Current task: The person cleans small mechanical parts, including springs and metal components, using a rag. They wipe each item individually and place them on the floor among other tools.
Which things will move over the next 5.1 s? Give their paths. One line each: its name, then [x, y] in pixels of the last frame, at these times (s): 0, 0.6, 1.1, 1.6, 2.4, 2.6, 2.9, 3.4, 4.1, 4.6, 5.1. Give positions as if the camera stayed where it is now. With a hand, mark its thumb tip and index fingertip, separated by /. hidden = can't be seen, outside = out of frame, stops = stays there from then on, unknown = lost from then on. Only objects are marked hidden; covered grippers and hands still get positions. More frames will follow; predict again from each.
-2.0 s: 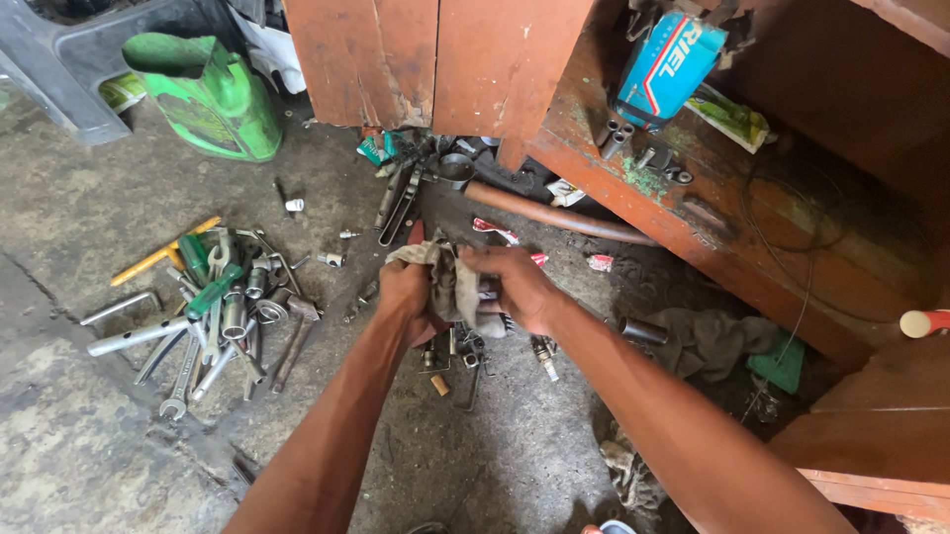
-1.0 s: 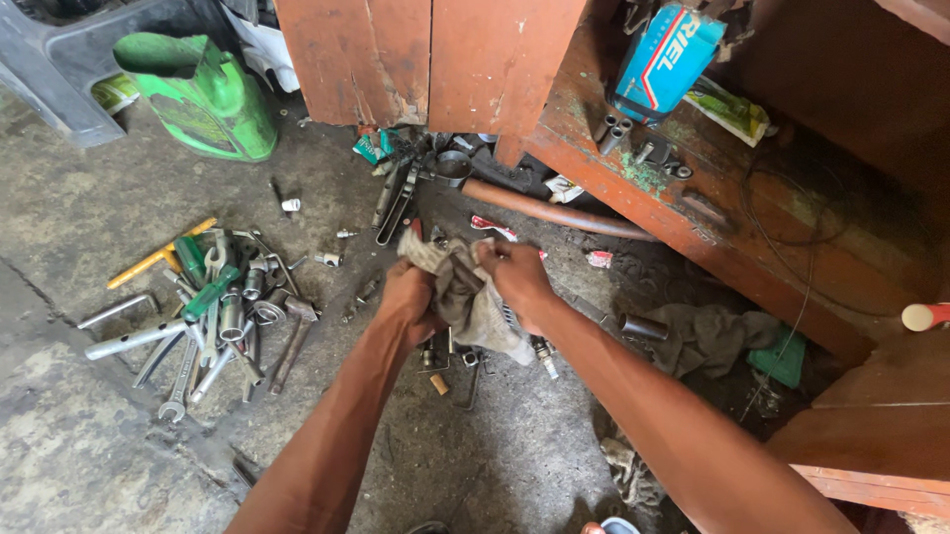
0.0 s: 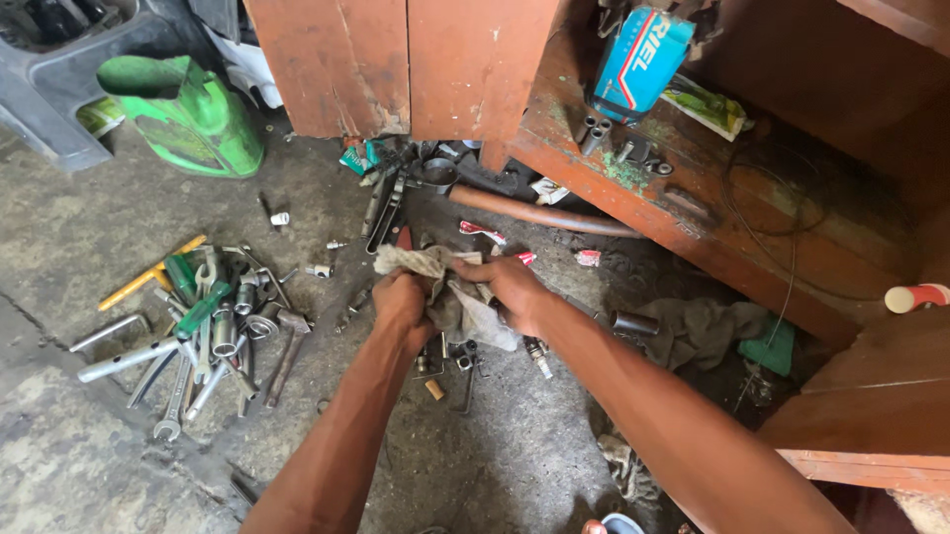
dirty grey rag: [456, 294] [468, 287] [443, 301] [428, 294] [444, 305] [441, 311] [442, 323] [397, 293] [404, 307] [403, 283] [398, 296]
dark metal tube socket: hidden hidden [454, 254] [460, 257] [471, 262] [480, 279] [477, 274] [476, 248] [355, 241] [253, 234] [253, 234]
left hand: [428, 279]/[435, 259] [440, 262]/[449, 252] [431, 248]/[437, 244] [400, 242]/[419, 238] [458, 256]/[446, 270] [467, 279]/[441, 287] [443, 263]/[436, 276] [344, 258]/[356, 259] [378, 289]/[388, 277] [360, 249]/[394, 240] [365, 255]/[401, 244]
right hand: [458, 265]/[450, 271] [475, 243]/[460, 249] [466, 254]/[468, 242] [485, 248]/[477, 235] [476, 240]/[491, 280] [475, 249]/[494, 278] [487, 257]/[499, 276] [491, 241]/[491, 248] [397, 250]/[404, 240] [535, 371]/[562, 354] [553, 337]/[558, 326]

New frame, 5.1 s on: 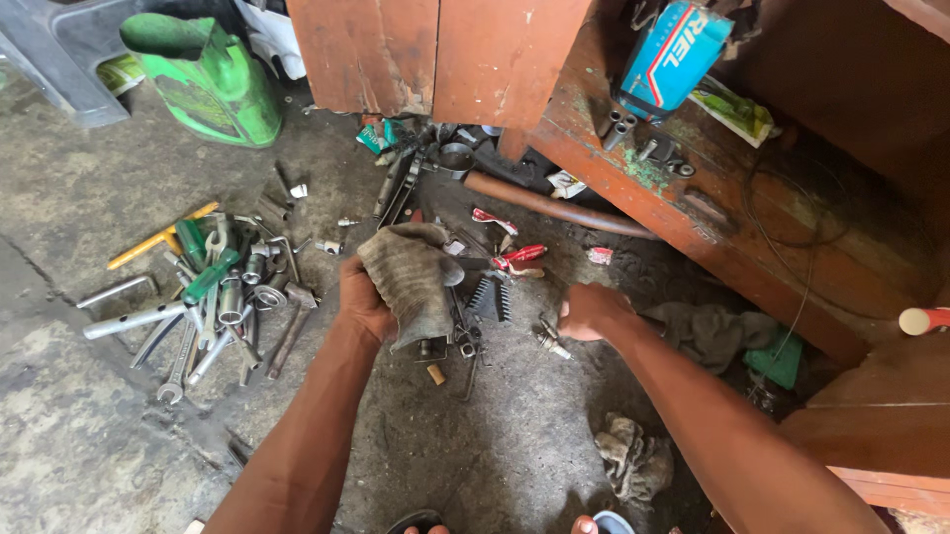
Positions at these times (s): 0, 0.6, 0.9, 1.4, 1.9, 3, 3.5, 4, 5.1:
dirty grey rag: [411, 279] [422, 280] [448, 290] [440, 293] [452, 297] [425, 276] [402, 262] [380, 248] [367, 242]
left hand: [380, 235]/[417, 227] [396, 243]/[428, 235] [434, 258]/[458, 250] [436, 273]/[452, 250] [428, 273]/[433, 258] [399, 246]/[412, 242] [384, 238]/[395, 222] [355, 217]/[371, 208] [358, 199]/[373, 197]
right hand: [561, 331]/[566, 320] [545, 306]/[555, 312] [490, 235]/[501, 250] [476, 271]/[466, 273] [451, 276]/[462, 269] [497, 282]/[508, 280] [532, 277]/[543, 277] [521, 287]/[532, 290] [497, 289]/[506, 289]

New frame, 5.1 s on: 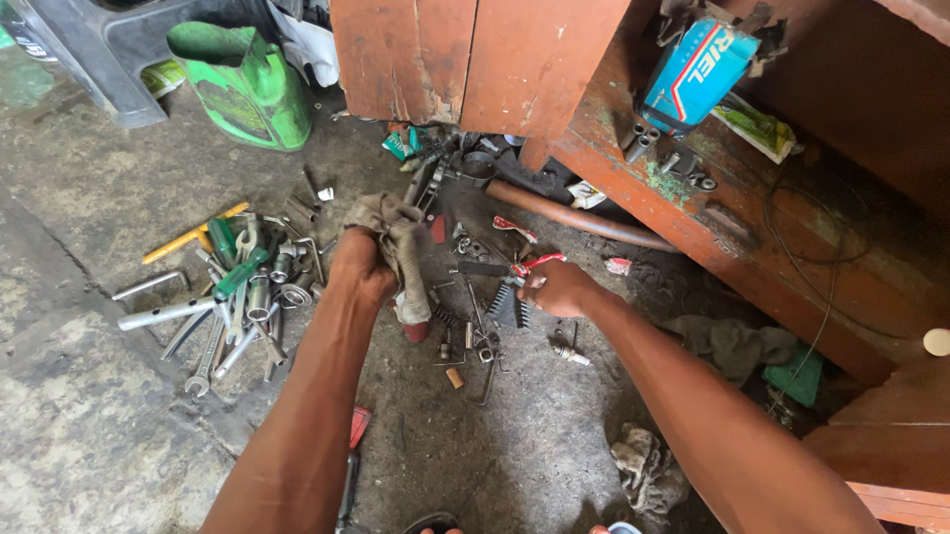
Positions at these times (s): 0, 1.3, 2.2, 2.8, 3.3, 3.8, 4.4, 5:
dirty grey rag: [396, 245] [209, 296] [258, 289] [464, 293] [489, 277] [481, 285] [477, 286] [463, 270]
small metal fitting: hidden hidden hidden [499, 216] [538, 255] [533, 272] [494, 249] [519, 245]
left hand: [389, 203]/[405, 201] [182, 242]/[181, 242] [198, 253]/[235, 240] [452, 233]/[471, 247] [475, 252]/[486, 246] [468, 246]/[479, 245] [468, 240]/[484, 240] [443, 232]/[473, 228]
right hand: [519, 296]/[528, 296] [445, 300]/[451, 284] [449, 297]/[455, 282] [480, 224]/[482, 218] [529, 268]/[533, 266] [534, 272]/[541, 268] [495, 267]/[498, 248] [516, 256]/[518, 239]

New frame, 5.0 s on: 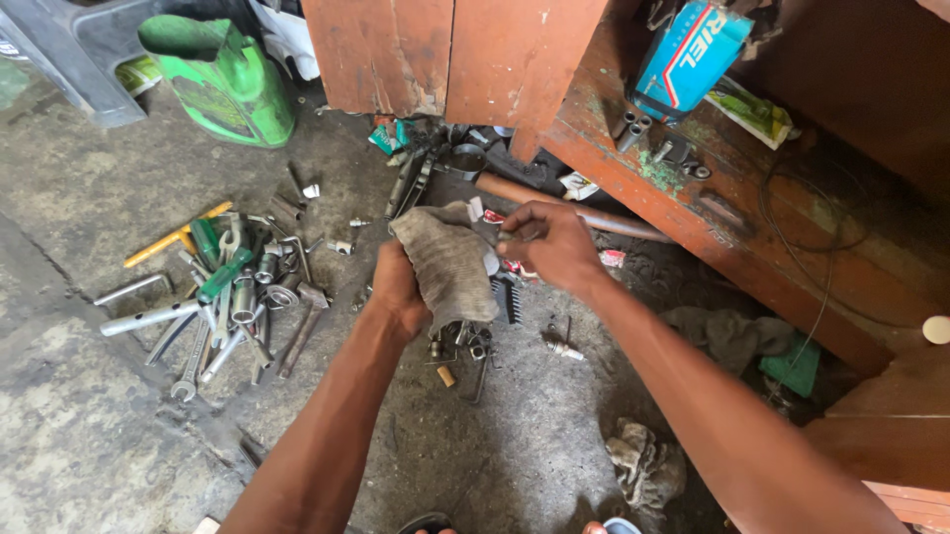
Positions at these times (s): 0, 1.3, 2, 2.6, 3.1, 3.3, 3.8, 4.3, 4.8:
dirty grey rag: [447, 264] [449, 260] [426, 284] [432, 292] [443, 292] [445, 295] [509, 310] [501, 317] [504, 289]
white spark plug: [566, 350] [566, 350] [566, 350] [566, 350] [552, 344] [556, 321] [522, 261] [506, 261] [505, 255]
small metal fitting: [503, 237] [487, 255] [460, 227] hidden hidden hidden hidden hidden hidden
left hand: [424, 226]/[455, 220] [423, 220]/[453, 211] [396, 253]/[423, 243] [415, 270]/[432, 270] [433, 268]/[453, 263] [435, 269]/[454, 266] [489, 264]/[493, 274] [481, 261]/[504, 275] [481, 253]/[490, 261]
right hand: [500, 248]/[501, 231] [484, 258]/[493, 261] [453, 228]/[466, 245] [501, 251]/[511, 246] [563, 356]/[574, 347] [559, 325]/[562, 329] [528, 245]/[537, 277] [511, 251]/[526, 263] [512, 241]/[528, 268]

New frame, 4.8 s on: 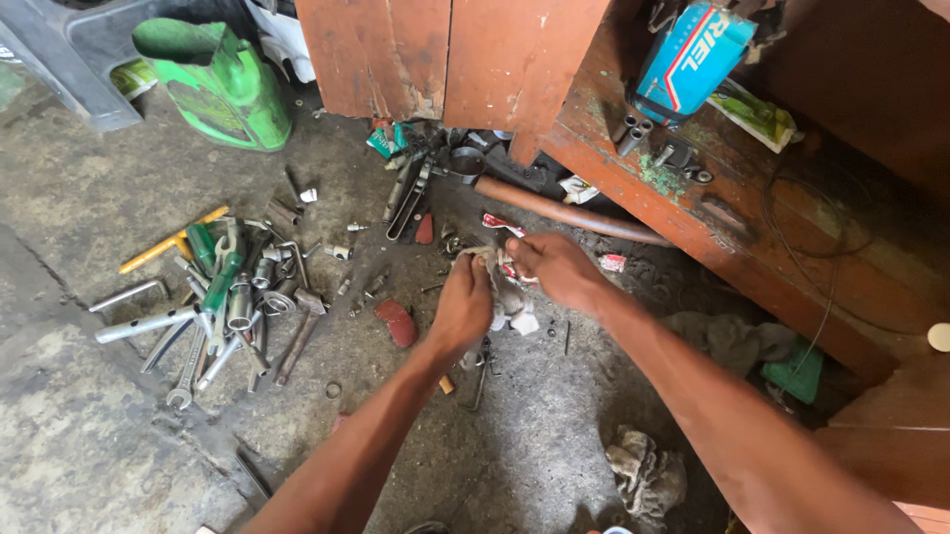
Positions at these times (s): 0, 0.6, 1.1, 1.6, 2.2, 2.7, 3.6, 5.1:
dirty grey rag: [502, 294] [494, 301] [456, 272] [494, 321] [503, 346] [495, 324] [475, 310] [523, 288]
left hand: [478, 257]/[488, 265] [478, 252]/[497, 268] [455, 255]/[475, 258] [472, 250]/[497, 270] [475, 256]/[494, 270] [474, 252]/[488, 261] [461, 219]/[474, 259] [492, 244]/[496, 250]
right hand: [509, 246]/[525, 272] [515, 242]/[524, 257] [518, 245]/[521, 261] [510, 253]/[514, 259] [503, 247]/[513, 259] [502, 243]/[514, 254] [497, 282]/[488, 280] [508, 256]/[508, 239]

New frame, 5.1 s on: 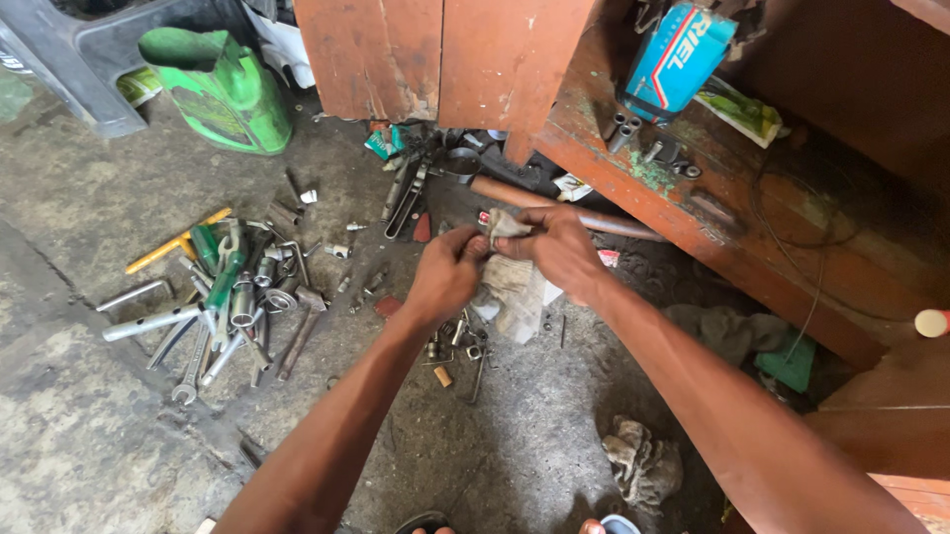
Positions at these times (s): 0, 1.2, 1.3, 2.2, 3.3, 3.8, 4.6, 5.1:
dirty grey rag: [515, 282] [505, 288] [506, 300] [584, 296] [585, 311] [526, 295] [513, 297] [521, 283]
white spark plug: [488, 242] [487, 241] [482, 242] [267, 283] stops
thin metal pin: hidden hidden hidden hidden hidden [485, 269] [492, 255] [503, 263]
left hand: [484, 240]/[489, 246] [480, 245]/[486, 233] [461, 245]/[467, 229] [422, 339]/[430, 328] [442, 373]/[445, 359] [476, 256]/[476, 242] [483, 247]/[482, 246] [500, 263]/[504, 273]
right hand: [500, 251]/[500, 234] [508, 228]/[490, 235] [517, 230]/[505, 244] [563, 249]/[582, 252] [561, 271]/[580, 269] [535, 246]/[528, 256] [516, 265]/[518, 251] [510, 266]/[519, 247]

